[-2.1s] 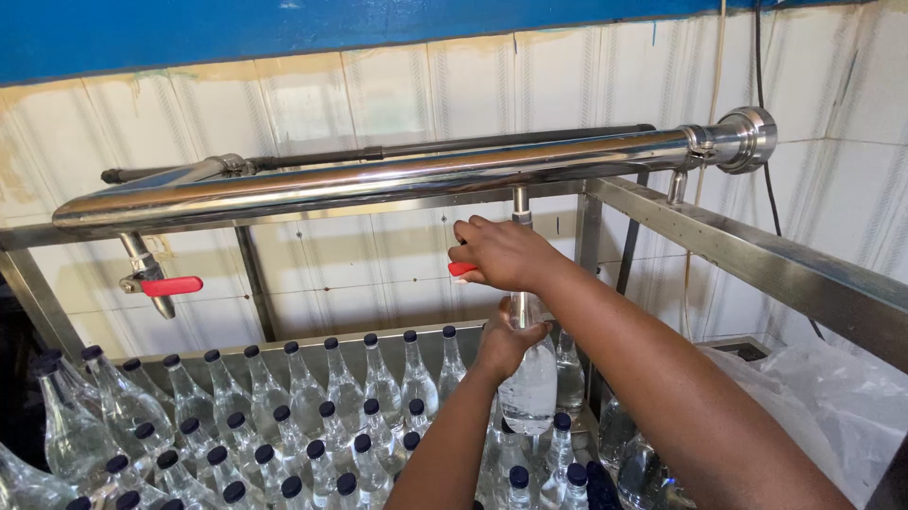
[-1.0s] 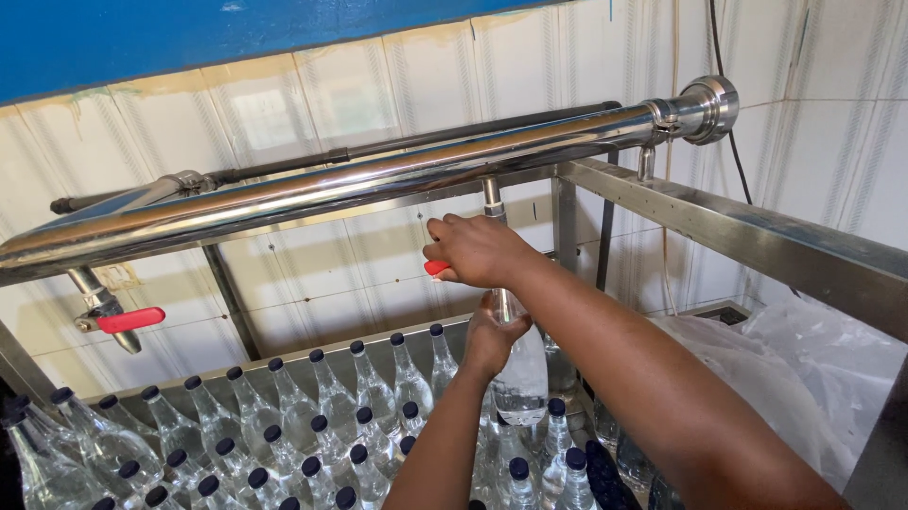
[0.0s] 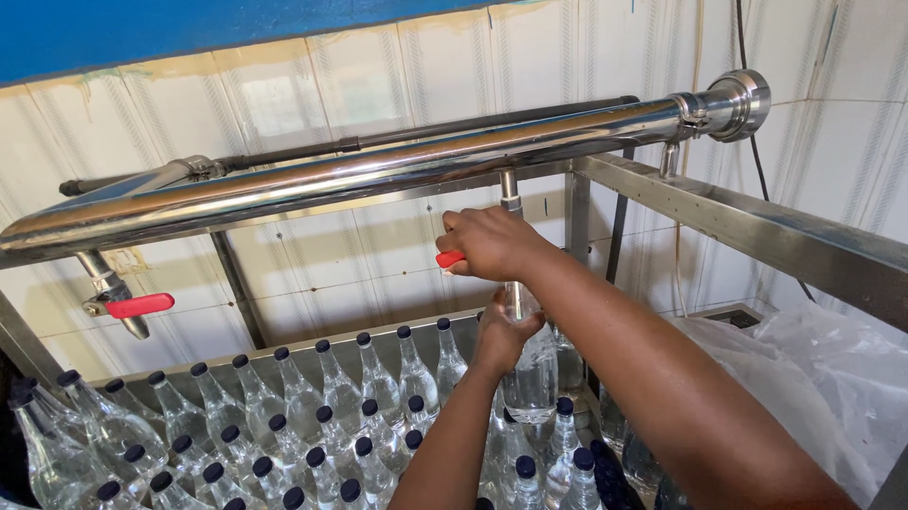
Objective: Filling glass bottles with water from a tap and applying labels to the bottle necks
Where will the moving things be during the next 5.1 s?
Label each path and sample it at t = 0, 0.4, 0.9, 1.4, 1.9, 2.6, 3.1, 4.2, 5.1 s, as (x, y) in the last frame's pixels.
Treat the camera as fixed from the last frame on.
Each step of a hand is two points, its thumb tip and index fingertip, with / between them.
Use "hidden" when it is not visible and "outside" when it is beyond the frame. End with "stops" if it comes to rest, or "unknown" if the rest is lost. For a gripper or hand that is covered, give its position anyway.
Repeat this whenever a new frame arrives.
red tap handle: (453, 259) (451, 257) (450, 250) (451, 252) (451, 250) (446, 232) (448, 234) (434, 236) (434, 236)
clear glass bottle: (529, 363) (528, 363) (528, 361) (527, 362) (535, 349) (522, 367) (513, 378) (320, 470) (165, 507)
dark blue bottle cap: hidden hidden hidden hidden hidden hidden hidden (334, 349) (214, 356)
left hand: (547, 310)/(519, 293) (549, 309)/(523, 291) (541, 306)/(517, 295) (543, 309)/(509, 285) (555, 296)/(513, 281) (540, 326)/(518, 312) (534, 338)/(515, 329) (396, 418)/(391, 391) (265, 416)/(281, 351)
right hand: (452, 269)/(450, 256) (450, 268)/(448, 255) (447, 263)/(447, 250) (449, 267)/(443, 250) (451, 264)/(441, 251) (444, 249)/(439, 234) (445, 252)/(450, 239) (331, 364)/(344, 354) (267, 322)/(197, 282)

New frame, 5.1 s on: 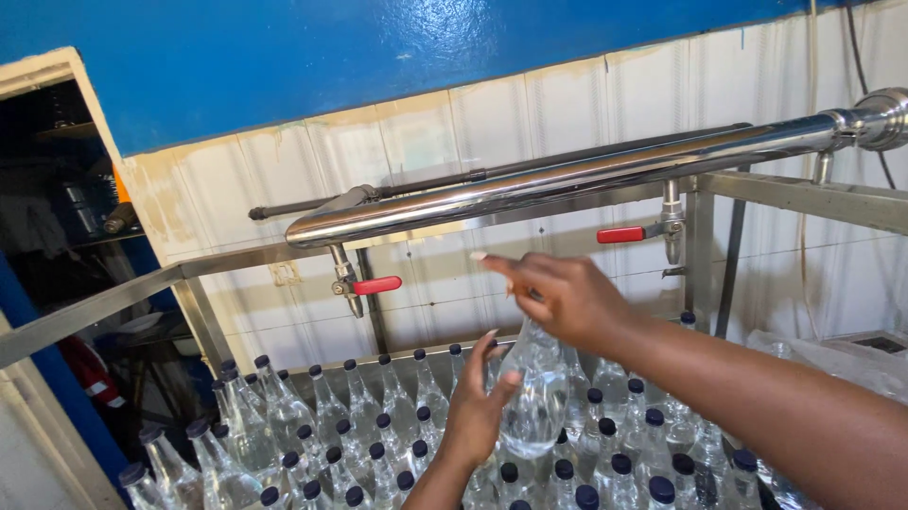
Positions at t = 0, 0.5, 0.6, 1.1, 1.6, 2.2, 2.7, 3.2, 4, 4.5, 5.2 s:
clear glass bottle: (533, 385) (494, 382) (492, 392) (510, 426) (635, 428) outside outside stops
clear glass bottle: hidden hidden hidden hidden outside outside outside outside outside outside (696, 347)
dark blue bottle cap: (536, 295) (590, 279) (590, 299) (649, 369) (788, 342) (760, 490) (747, 478) stops
left hand: (514, 366)/(487, 331) (410, 399)/(445, 393) (408, 401)/(437, 397) (421, 427)/(426, 414) (568, 463)/(551, 424) outside/(685, 473) outside/(677, 492) (659, 339)/(624, 327) (744, 372)/(710, 370) (723, 382)/(695, 371) (601, 346)/(612, 342)
right hand: (512, 294)/(482, 257) (600, 293)/(582, 266) (600, 307)/(581, 298) (636, 400)/(627, 358) (786, 294)/(759, 322) (713, 487)/(718, 465) outside unknown

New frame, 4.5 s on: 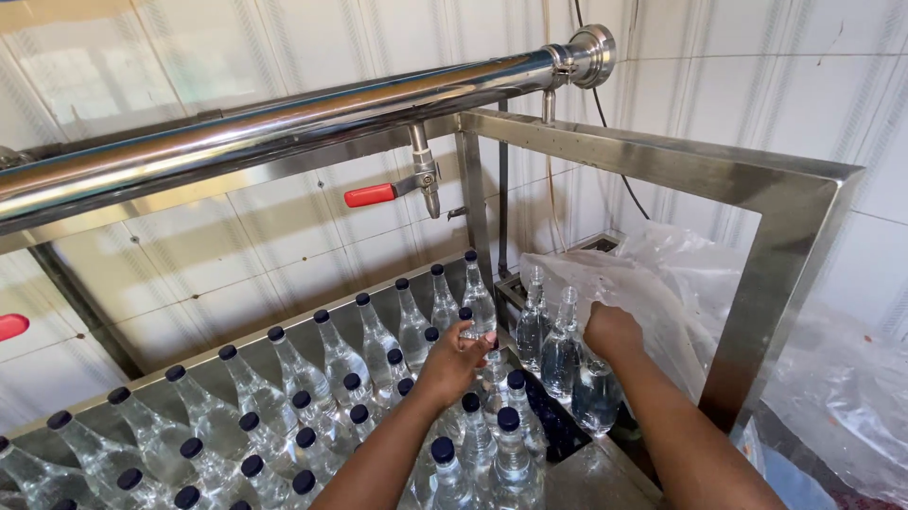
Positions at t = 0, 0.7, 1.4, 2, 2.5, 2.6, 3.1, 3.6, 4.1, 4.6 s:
clear glass bottle: (596, 388) (453, 322) (368, 373) (521, 425) outside outside outside hidden hidden hidden
dark blue bottle cap: hidden (590, 261) (500, 326) (637, 293) (642, 451) (589, 486) (544, 501) hidden hidden hidden
left hand: (490, 333)/(472, 322) (365, 339)/(383, 324) (269, 387)/(268, 364) outside outside/(530, 447) outside/(514, 415) (545, 464)/(537, 414) (337, 299)/(340, 289) (278, 358)/(294, 348) (380, 347)/(381, 338)
right hand: (598, 329)/(597, 311) (566, 218)/(547, 219) (494, 294)/(482, 310) (634, 264)/(623, 290) (611, 423)/(633, 396) (556, 470)/(567, 441) (587, 405)/(565, 412) (555, 460)/(548, 443) (571, 353)/(564, 351) (571, 301)/(566, 310)

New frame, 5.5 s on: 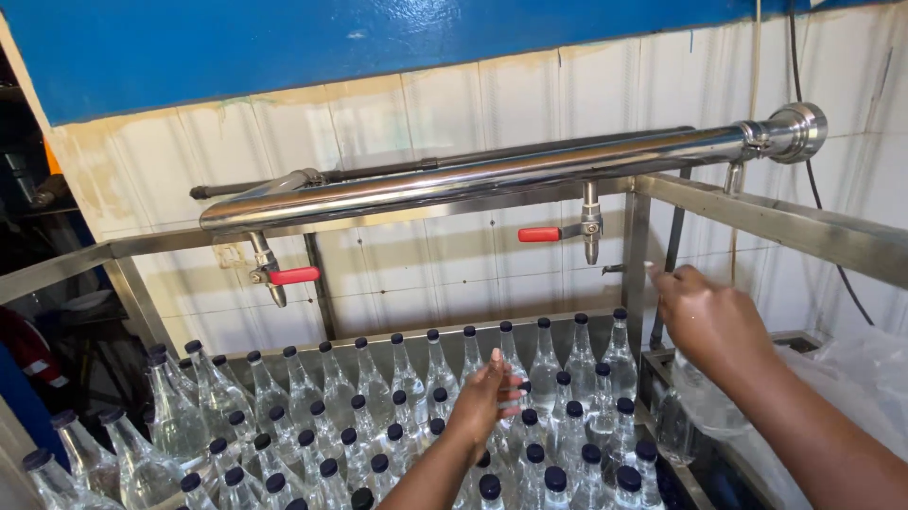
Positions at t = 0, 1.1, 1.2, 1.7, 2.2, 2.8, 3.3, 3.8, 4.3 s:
clear glass bottle: (707, 385) (482, 402) (469, 405) (468, 407) (634, 388) outside (692, 501) (692, 501) hidden
dark blue bottle cap: hidden (591, 354) (576, 334) (668, 327) (779, 319) (684, 465) (669, 494) (669, 494) hidden
left hand: (495, 355)/(517, 373) (413, 419)/(404, 406) (405, 436)/(396, 414) (388, 419)/(391, 397) (580, 447)/(559, 393) (642, 495)/(635, 471) outside/(623, 472) (575, 473)/(587, 461) (549, 477)/(565, 443)
right hand: (672, 302)/(668, 293) (581, 333)/(572, 348) (579, 337)/(569, 337) (592, 340)/(597, 366) (798, 286)/(772, 288) (653, 449)/(662, 437) (655, 487)/(656, 494) (655, 469)/(645, 472) (684, 337)/(691, 333)

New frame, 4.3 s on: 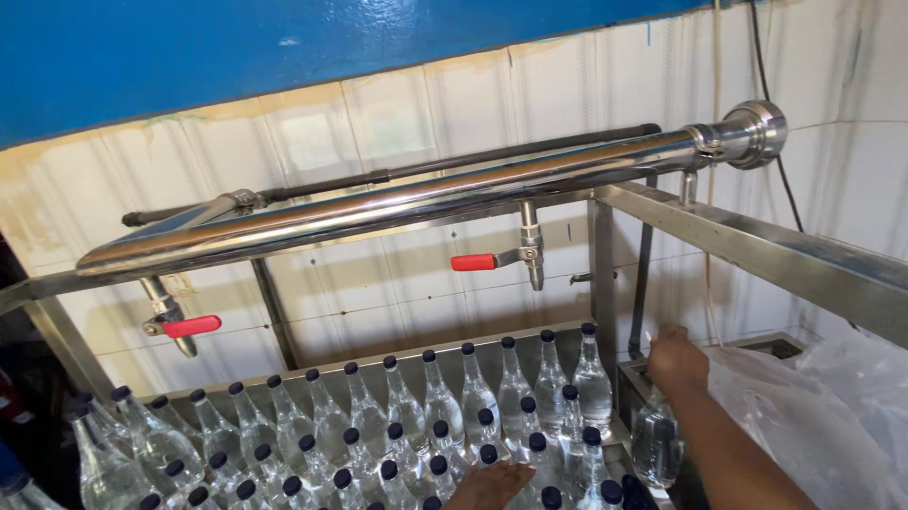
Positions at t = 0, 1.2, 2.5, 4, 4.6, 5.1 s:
clear glass bottle: (657, 432) (491, 440) outside hidden hidden hidden
dark blue bottle cap: hidden (594, 304) (551, 438) hidden hidden hidden
left hand: outside/(534, 475) (403, 452)/(460, 467) outside/(318, 492) outside/(543, 493) outside outside
right hand: (657, 350)/(665, 344) (561, 304)/(538, 276) (544, 389)/(554, 465) outside outside/(347, 478) outside

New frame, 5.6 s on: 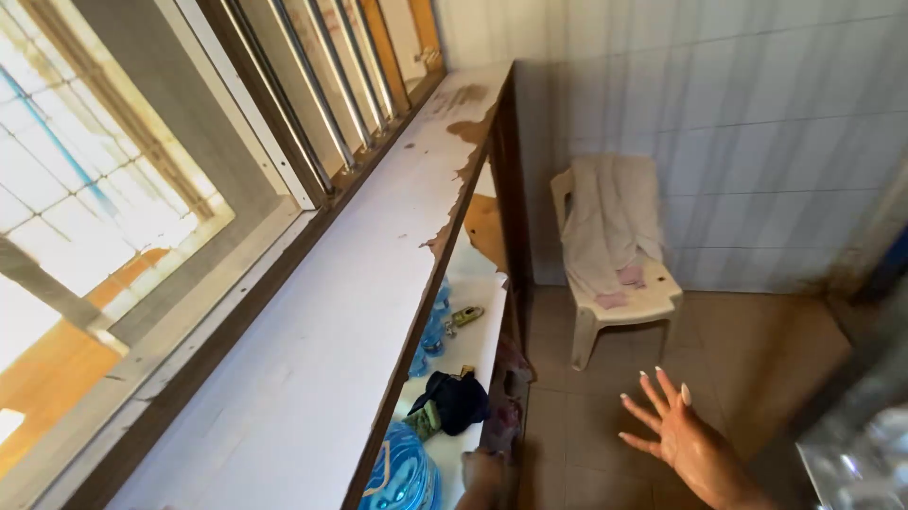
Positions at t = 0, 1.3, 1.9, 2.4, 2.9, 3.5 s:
navy blue cloth: (454, 401) (631, 390) hidden hidden hidden hidden
left hand: (505, 455)/(502, 455) (556, 404)/(579, 418) unknown
right hand: (681, 399)/(654, 366) (613, 407)/(634, 403) unknown

